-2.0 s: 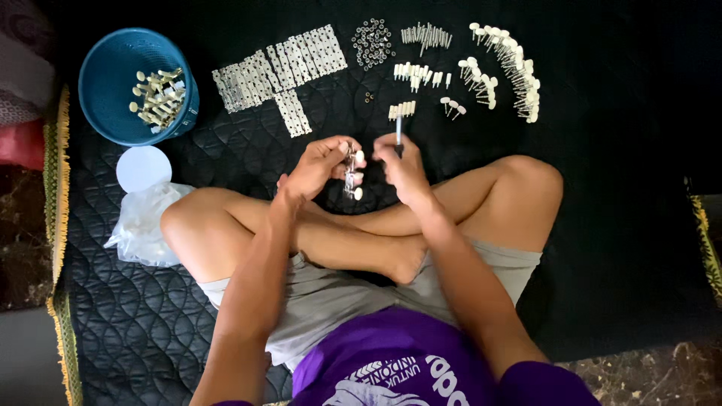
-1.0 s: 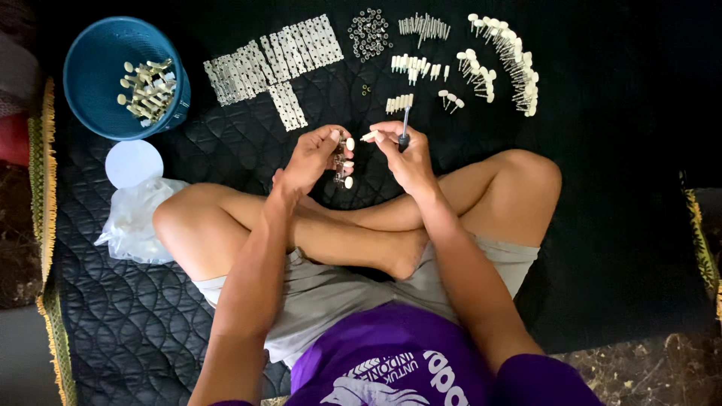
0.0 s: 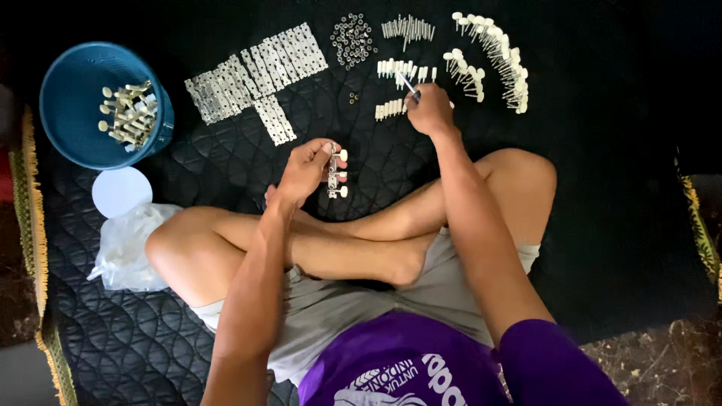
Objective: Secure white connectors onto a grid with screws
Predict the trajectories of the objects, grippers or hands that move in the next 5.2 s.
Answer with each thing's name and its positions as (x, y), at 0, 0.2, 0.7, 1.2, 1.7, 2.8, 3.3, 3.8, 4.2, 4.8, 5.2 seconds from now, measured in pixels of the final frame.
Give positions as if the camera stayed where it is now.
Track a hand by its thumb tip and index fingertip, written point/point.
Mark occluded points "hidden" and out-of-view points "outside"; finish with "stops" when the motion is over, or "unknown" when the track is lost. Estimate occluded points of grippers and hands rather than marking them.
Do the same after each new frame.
dark-handled screwdriver: (413, 91) (410, 91) (346, 150) (345, 145) (366, 59) (359, 121) (363, 147) (367, 146) (564, 69) (541, 98) (547, 97)
white-knobbed tuning key: (342, 156) (345, 156) (341, 153) (337, 150) (333, 147) (335, 140) (345, 154) (352, 144) (537, 71) (522, 114) (519, 117)
white-tipped metal worm shaft: (340, 175) (342, 175) (339, 172) (337, 169) (334, 166) (338, 161) (345, 172) (343, 173) (336, 159) stops
left hand: (330, 146)/(342, 148) (335, 145)/(346, 147) (333, 146)/(342, 149) (329, 149)/(339, 147) (321, 143)/(334, 146) (333, 156)/(337, 137) (343, 160)/(347, 143) (340, 164)/(348, 151) (335, 158)/(337, 145) (337, 166)/(338, 146) (339, 167)/(339, 150)
right hand: (409, 103)/(407, 103) (406, 103)/(405, 101) (336, 151)/(329, 144) (334, 154)/(329, 145) (363, 70)/(358, 70) (349, 132)/(348, 136) (345, 156)/(345, 151) (352, 145)/(347, 135) (541, 71)/(542, 66) (531, 117)/(537, 111) (528, 118)/(544, 107)

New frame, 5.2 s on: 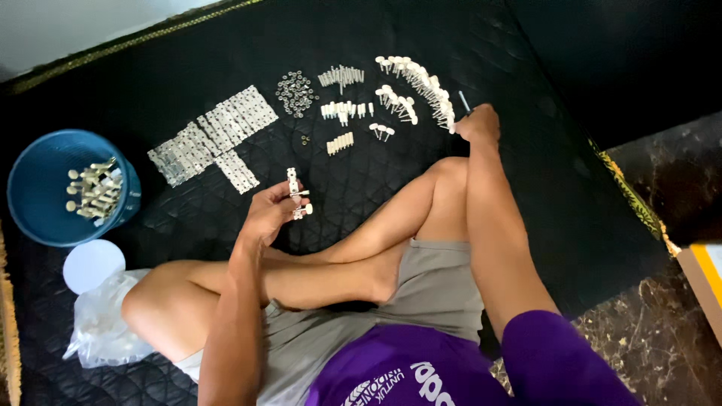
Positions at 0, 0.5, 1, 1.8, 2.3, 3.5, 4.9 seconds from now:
dark-handled screwdriver: (468, 109) (355, 155) (313, 169) (297, 192) (300, 199) (301, 195) (301, 191)
metal guitar tuner plate: (294, 194) (278, 180) (277, 176) (268, 174) (275, 176) (275, 178) (282, 173)
white-tipped metal worm shaft: (301, 193) (285, 179) (285, 175) hidden hidden hidden hidden
left hand: (300, 199)/(298, 185) (284, 189)/(278, 171) (284, 184)/(280, 169) (281, 181)/(272, 165) (280, 187)/(276, 174) (283, 189)/(276, 175) (284, 185)/(290, 184)
right hand: (458, 129)/(469, 118) (341, 163)/(339, 163) (319, 180)/(308, 156) (296, 197)/(296, 187) (303, 197)/(292, 209) (304, 199)/(295, 189) (302, 198)/(305, 180)

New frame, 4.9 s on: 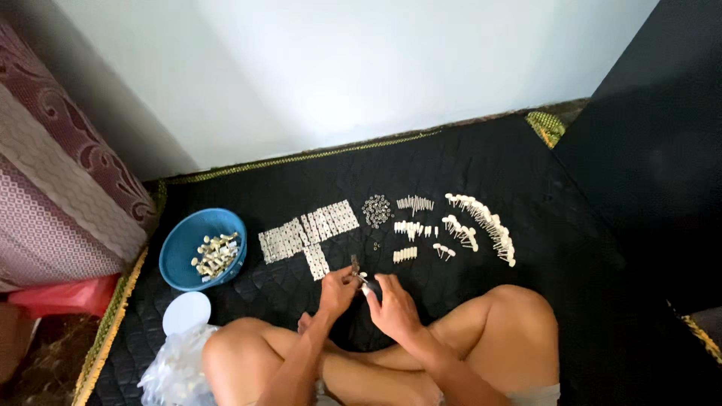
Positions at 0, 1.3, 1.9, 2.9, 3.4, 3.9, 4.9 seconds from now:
dark-handled screwdriver: (370, 286) (366, 290) (353, 282) (354, 283) (357, 284) (362, 286) (367, 286)
metal guitar tuner plate: (357, 270) (355, 268) (340, 263) (338, 266) (336, 266) (356, 280) (362, 286)
left hand: (355, 280)/(361, 280) (358, 280)/(357, 266) (346, 270)/(342, 255) (343, 272)/(339, 257) (347, 273)/(342, 260) (361, 288)/(360, 277) (363, 296)/(365, 288)
right hand: (370, 292)/(375, 278) (367, 297)/(365, 287) (347, 288)/(357, 286) (355, 288)/(355, 282) (362, 292)/(358, 274) (364, 291)/(357, 281) (365, 290)/(367, 284)

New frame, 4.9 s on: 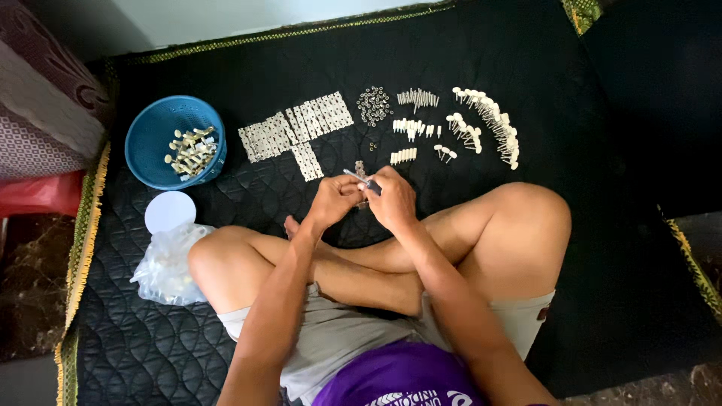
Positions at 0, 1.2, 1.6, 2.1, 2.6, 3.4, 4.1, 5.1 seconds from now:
dark-handled screwdriver: (368, 183) (395, 164) (383, 175) (395, 167) (428, 143) (428, 133) (428, 138) (358, 187)
metal guitar tuner plate: (361, 184) (357, 180) (354, 185) (349, 180) (347, 174) (342, 180) (345, 181) (351, 185)
white plastic roller post: hidden hidden (364, 186) (360, 181) (403, 151) (412, 152) (417, 153) (420, 152)
white-tipped metal worm shaft: hidden (364, 182) (362, 179) (358, 176) (354, 174) (349, 180) stops
left hand: (362, 194)/(364, 186) (366, 190)/(364, 174) (360, 180)/(364, 181) (352, 176)/(357, 178) (349, 170)/(353, 166) (343, 177)/(345, 173) (347, 176)/(351, 172) (344, 171)/(356, 182)
right hand: (365, 187)/(368, 181) (380, 170)/(379, 170) (362, 183)/(364, 185) (373, 176)/(370, 174) (405, 150)/(398, 138) (427, 144)/(426, 145) (425, 146)/(428, 147) (356, 189)/(350, 184)

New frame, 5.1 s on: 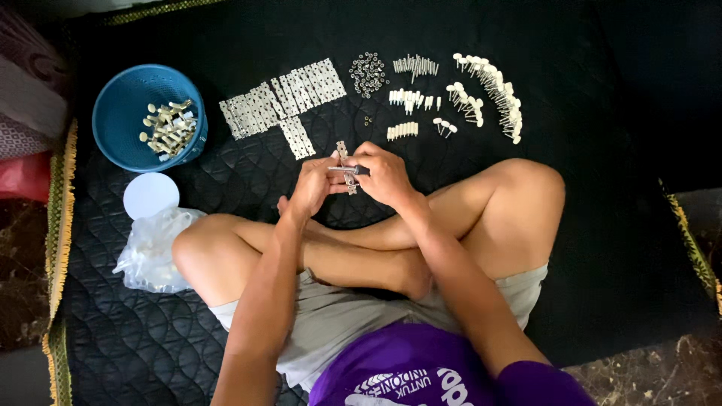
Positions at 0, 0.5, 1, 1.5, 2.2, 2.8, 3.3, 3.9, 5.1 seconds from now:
dark-handled screwdriver: (354, 169) (389, 90) (377, 85) (381, 80) (377, 153) (370, 153) (366, 155) (365, 145) (377, 144)
metal guitar tuner plate: (346, 167) (339, 164) (340, 158) (339, 156) (350, 165) (346, 158) (340, 157) (330, 145) (352, 157)
white-tipped metal worm shaft: (347, 163) (347, 163) (348, 157) (346, 156) hidden hidden hidden hidden (360, 154)
left hand: (339, 151)/(351, 163) (331, 146)/(347, 157) (332, 140)/(347, 150) (331, 144)/(346, 149) (351, 177)/(355, 162) (351, 163)/(360, 163) (343, 167)/(343, 164) (332, 156)/(334, 145) (357, 168)/(359, 155)
right hand: (352, 171)/(346, 166) (384, 101)/(379, 99) (376, 95)/(378, 95) (377, 92)/(379, 98) (360, 166)/(361, 162) (354, 162)/(353, 159) (356, 163)/(355, 161) (365, 158)/(366, 144) (369, 151)/(368, 145)

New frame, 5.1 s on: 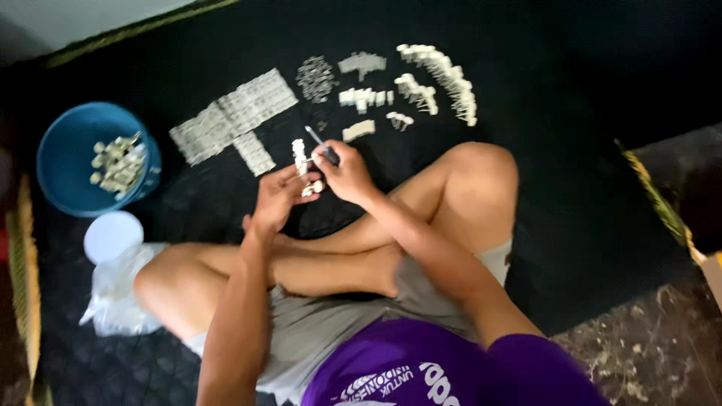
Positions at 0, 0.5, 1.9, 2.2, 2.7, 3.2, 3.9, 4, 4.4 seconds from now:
dark-handled screwdriver: (325, 150) (496, 25) (487, 53) (422, 36) (307, 175) (299, 175) (298, 181) (302, 185) (305, 184)
metal guitar tuner plate: (302, 167) (303, 164) (296, 155) (277, 150) (265, 148) (265, 149) (271, 154) (275, 156) (279, 155)
white-tipped metal worm shaft: (309, 162) (469, 44) hidden hidden hidden hidden hidden hidden hidden
left hand: (309, 177)/(309, 163) (307, 171)/(313, 162) (311, 176)/(306, 154) (295, 168)/(290, 149) (290, 168)/(275, 147) (288, 168)/(274, 146) (287, 172)/(277, 149) (285, 171)/(276, 149) (285, 177)/(279, 153)
right hand: (317, 158)/(316, 153) (487, 32)/(481, 46) (478, 62)/(486, 65) (430, 55)/(425, 38) (307, 181)/(312, 173) (302, 182)/(309, 179) (302, 183)/(304, 193) (304, 180)/(300, 192) (306, 191)/(304, 181)

